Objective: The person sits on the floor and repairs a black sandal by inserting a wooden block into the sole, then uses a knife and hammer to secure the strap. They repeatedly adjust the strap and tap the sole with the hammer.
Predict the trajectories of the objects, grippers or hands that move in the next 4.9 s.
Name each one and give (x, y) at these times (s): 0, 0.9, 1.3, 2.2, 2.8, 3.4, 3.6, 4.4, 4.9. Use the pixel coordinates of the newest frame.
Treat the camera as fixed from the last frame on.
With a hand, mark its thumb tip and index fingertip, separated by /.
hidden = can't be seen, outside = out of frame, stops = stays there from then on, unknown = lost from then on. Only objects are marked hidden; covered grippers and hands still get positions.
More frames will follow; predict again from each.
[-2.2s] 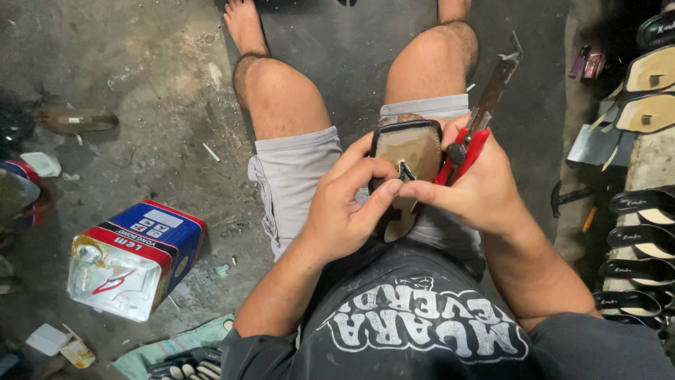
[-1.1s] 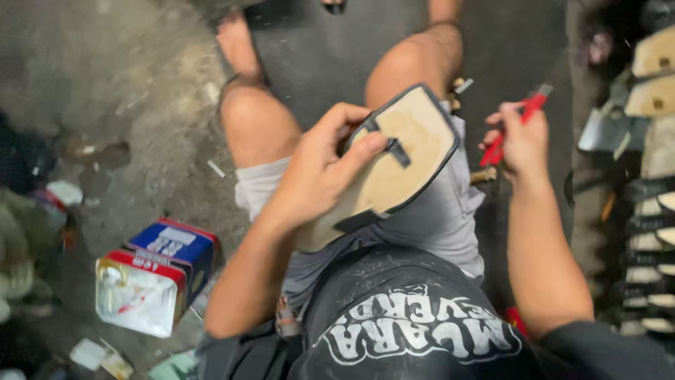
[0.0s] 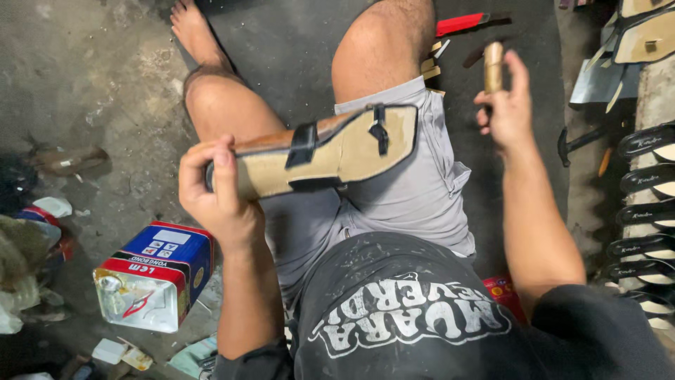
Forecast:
black sandal with tan underside: (316, 156) (293, 183) (261, 219) (226, 229) (290, 167) (297, 170) (294, 158) (225, 225) (175, 247)
wooden shoe last: (274, 139) (279, 141) (288, 148) (292, 144) (295, 142) (286, 148) (265, 141) (291, 144) (293, 141)
wooden-handled hammer: (493, 74) (436, 183) (324, 238) (415, 250) (498, 100) (482, 129) stops
thin wooden strip: hidden hidden hidden hidden hidden (428, 99) (437, 96) (328, 173) (320, 169)
left hand: (223, 153)/(224, 150) (257, 175)/(217, 154) (253, 170)/(232, 157) (236, 154)/(218, 144) (215, 190)/(190, 179) (234, 163)/(206, 155) (230, 161)/(200, 153) (262, 179)/(238, 157) (291, 172)/(240, 158)
right hand: (493, 94)/(510, 56) (473, 195)/(479, 152) (377, 223)/(358, 193) (393, 232)/(375, 225) (485, 104)/(510, 66) (440, 97)/(442, 95) (442, 98)/(443, 97) (359, 164)/(365, 160) (326, 162)/(333, 141)

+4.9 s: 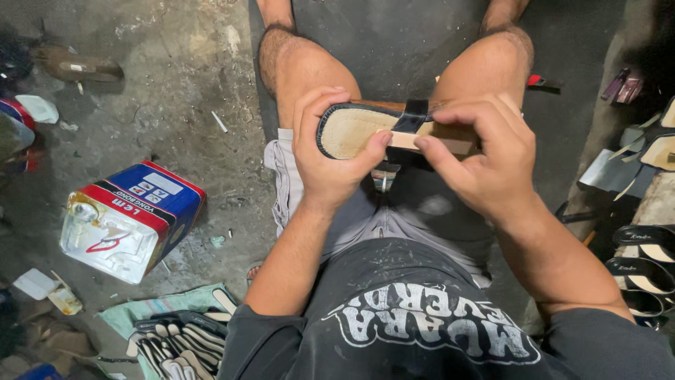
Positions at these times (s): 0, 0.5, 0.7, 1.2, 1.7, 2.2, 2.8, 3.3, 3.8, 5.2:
black sandal with tan underside: (395, 131) (406, 134) (414, 147) (371, 160) (269, 141) (420, 128) outside outside stops
black sandal with tan underside: (660, 153) (660, 153) (660, 153) (660, 153) (660, 153) (660, 153) (660, 153) (660, 153) (569, 101) (443, 206)
wooden shoe last: (388, 107) (391, 105) (411, 113) (393, 157) (425, 190) (435, 225) (457, 230) (466, 231) (530, 235) (412, 225)
thin wooden strip: (417, 141) (415, 142) (402, 153) hidden hidden hidden hidden hidden hidden hidden
left hand: (382, 135)/(344, 100) (374, 128)/(338, 102) (350, 133)/(312, 99) (262, 168)/(343, 95) (139, 149)/(205, 84) (313, 99)/(384, 60) (437, 196)/(439, 174) (445, 199)/(448, 175) (509, 159)/(594, 133) (369, 162)/(444, 173)
right hand: (422, 137)/(444, 119) (453, 138)/(481, 104) (580, 183)/(596, 125) (429, 210)/(449, 187) (464, 237)/(454, 214) (492, 195)/(469, 171) (671, 195)/(672, 184) (667, 157)/(665, 153) (595, 202)/(619, 194) (580, 153)/(555, 160)

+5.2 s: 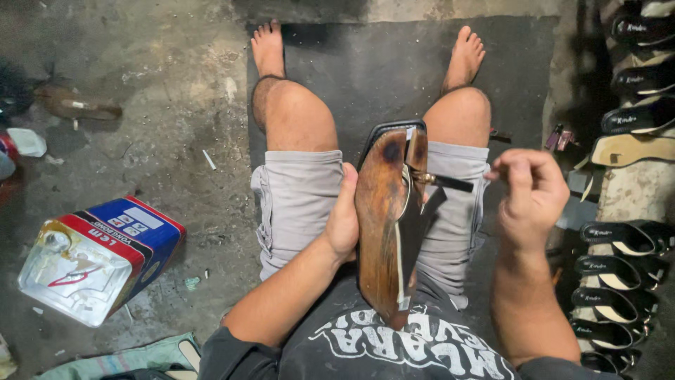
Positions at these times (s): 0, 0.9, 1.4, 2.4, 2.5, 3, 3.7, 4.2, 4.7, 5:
black sandal with tan underside: (411, 206) (395, 232) (395, 232) (398, 233) (400, 230) (408, 212) (431, 217) (455, 225) (470, 256) (457, 253)
wooden shoe last: (384, 222) (400, 228) (396, 230) (397, 235) (399, 232) (406, 229) (440, 237) (459, 257) (468, 278) (458, 274)
left hand: (345, 165)/(410, 177) (413, 214)/(421, 134) (401, 216)/(405, 144) (400, 215)/(408, 151) (404, 218)/(410, 150) (412, 234)/(404, 137) (391, 226)/(386, 236) (398, 228)/(393, 235) (414, 248)/(438, 257) (422, 223)/(451, 248)
right hand: (517, 156)/(500, 164) (458, 170)/(458, 138) (443, 192)/(443, 186) (433, 194)/(417, 190) (437, 190)/(421, 186) (439, 251)/(448, 245) (481, 237)/(465, 232) (489, 220)/(474, 195) (508, 213)/(472, 220) (492, 202)/(449, 213)

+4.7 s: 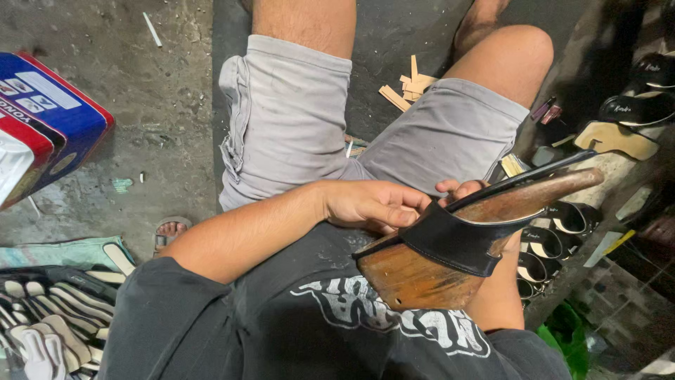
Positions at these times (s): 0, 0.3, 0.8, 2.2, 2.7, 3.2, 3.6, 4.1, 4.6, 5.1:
black sandal with tan underside: (464, 232) (446, 225) (403, 162) (394, 123) (381, 131) (404, 140) (457, 127) (443, 104) (433, 114) (482, 106)
wooden shoe last: (454, 253) (440, 246) (405, 173) (367, 194) (350, 154) (415, 83) (469, 88) (447, 68) (432, 54) (490, 57)
red utility knife: (512, 93) (512, 93) (512, 93) (512, 93) (512, 93) (512, 93) (512, 93) (512, 93) (473, 96) (525, 109)
left hand: (413, 215)/(429, 227) (423, 187)/(441, 219) (397, 229)/(387, 146) (358, 187)/(365, 89) (382, 180)/(370, 96) (408, 152)/(406, 66) (427, 144)/(453, 74) (440, 82)/(438, 54) (431, 91)/(425, 60) (460, 112)/(470, 57)
right hand: (511, 194)/(472, 194) (498, 179)/(444, 178) (418, 215)/(431, 215) (396, 196)/(376, 174) (385, 192)/(386, 177) (425, 167)/(429, 126) (450, 169)/(473, 167) (515, 118)/(503, 129) (476, 82)/(485, 80) (517, 114)/(541, 109)

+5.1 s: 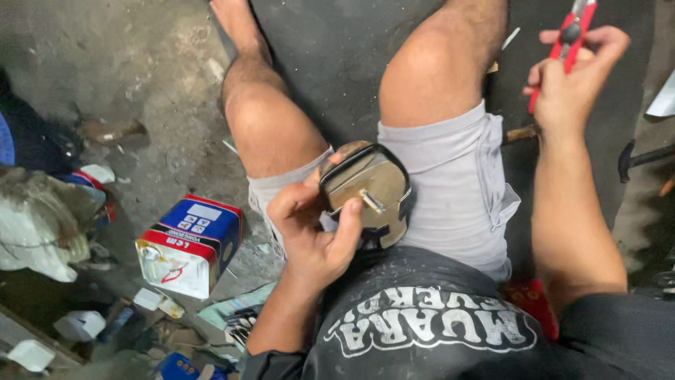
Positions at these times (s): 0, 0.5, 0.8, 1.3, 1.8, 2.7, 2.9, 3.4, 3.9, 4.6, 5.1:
black sandal with tan underside: (365, 198) (354, 227) (347, 235) (335, 241) (336, 233) (333, 230) (339, 234) (339, 230) (397, 241) (418, 191) (412, 165)
wooden shoe last: (353, 151) (333, 198) (331, 204) (314, 203) (319, 196) (315, 193) (324, 199) (319, 191) (403, 202) (446, 142) (370, 164)
red utility knife: (567, 42) (461, 205) (443, 214) (408, 227) (390, 233) (388, 235) (387, 222) (389, 229) (493, 171) (521, 146) (525, 87)
left hand: (357, 203)/(312, 188) (363, 265)/(349, 255) (363, 273)/(342, 261) (343, 257)/(336, 252) (345, 254)/(338, 249) (341, 250)/(332, 246) (348, 259)/(338, 255) (337, 250)/(330, 249) (391, 267)/(386, 262) (401, 184)/(369, 147) (397, 176)/(382, 117)
right hand: (551, 61)/(584, 38) (393, 246)/(413, 227) (382, 253)/(399, 243) (390, 268)/(386, 241) (388, 272)/(389, 247) (385, 267)/(386, 241) (384, 262)/(386, 235) (389, 257)/(394, 238) (411, 269)/(454, 213) (481, 203)/(505, 174) (513, 101)/(535, 98)

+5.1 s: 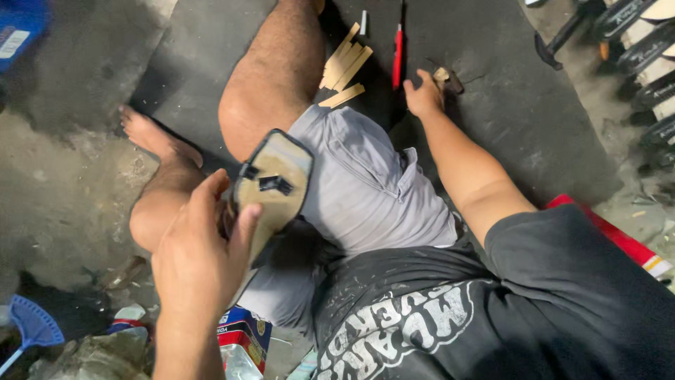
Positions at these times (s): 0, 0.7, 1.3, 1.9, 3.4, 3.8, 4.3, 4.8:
black sandal with tan underside: (269, 195) (252, 215) (244, 230) (228, 253) (227, 217) (240, 222) (244, 208) (234, 210)
wooden shoe last: (229, 214) (212, 234) (206, 247) (194, 255) hidden (205, 220) (223, 194) (202, 216)
wooden-handled hammer: (441, 80) (422, 53) (402, 205) (296, 227) (391, 111) (391, 122) hidden hidden
thin wooden strip: hidden hidden hidden hidden hidden hidden (367, 29) (230, 232)
left hand: (258, 211)/(220, 175) (211, 260)/(187, 263) (200, 267)/(182, 268) (192, 268)/(174, 268) (171, 283)/(141, 269) (170, 264)/(151, 258) (180, 261)/(150, 256) (210, 243)/(168, 247)
right hand: (398, 75)/(416, 61) (433, 91)/(441, 36) (401, 254)/(385, 244) (332, 269)/(296, 256) (371, 125)/(371, 117) (368, 68)/(357, 62) (374, 43)/(380, 24) (238, 242)/(212, 232)

